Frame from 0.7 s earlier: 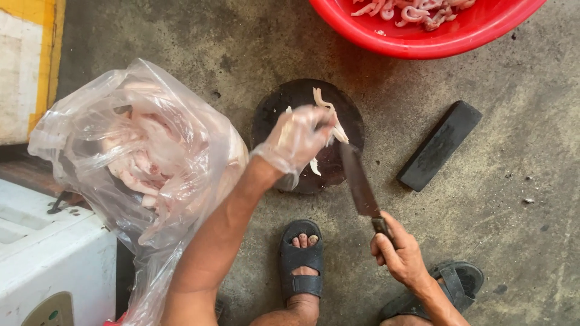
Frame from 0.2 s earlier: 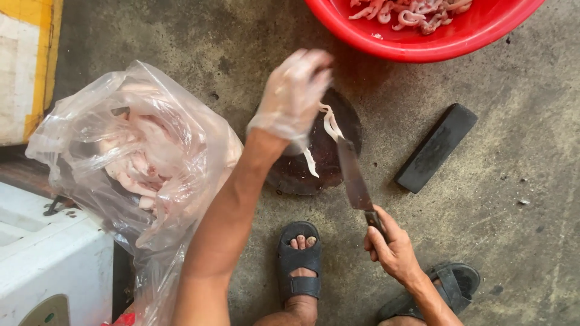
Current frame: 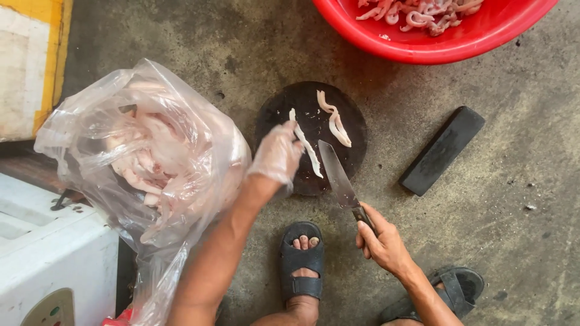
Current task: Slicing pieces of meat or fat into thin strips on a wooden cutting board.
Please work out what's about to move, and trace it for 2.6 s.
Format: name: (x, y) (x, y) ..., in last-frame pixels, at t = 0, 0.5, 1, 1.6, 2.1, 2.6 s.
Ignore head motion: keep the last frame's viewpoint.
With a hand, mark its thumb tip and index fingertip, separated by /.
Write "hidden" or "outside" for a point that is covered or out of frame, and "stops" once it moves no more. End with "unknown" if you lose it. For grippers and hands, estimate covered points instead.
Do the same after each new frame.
kitchen knife with dark handle: (344, 187) (331, 194) (370, 188) (368, 179) (340, 171) (384, 204)
forked pale pink strip of fat: (333, 118) (333, 118) (333, 118) (322, 115) (315, 113) outside
left hand: (297, 143)/(296, 127) (302, 155)/(301, 140) (403, 46)/(401, 31) (312, 144)/(306, 140) (322, 134)/(313, 112) (374, 21)/(373, 39)
right hand: (361, 226)/(355, 202) (354, 227)/(343, 206) (377, 231)/(375, 202) (379, 216)/(376, 194) (356, 202)/(349, 179) (410, 244)/(398, 217)

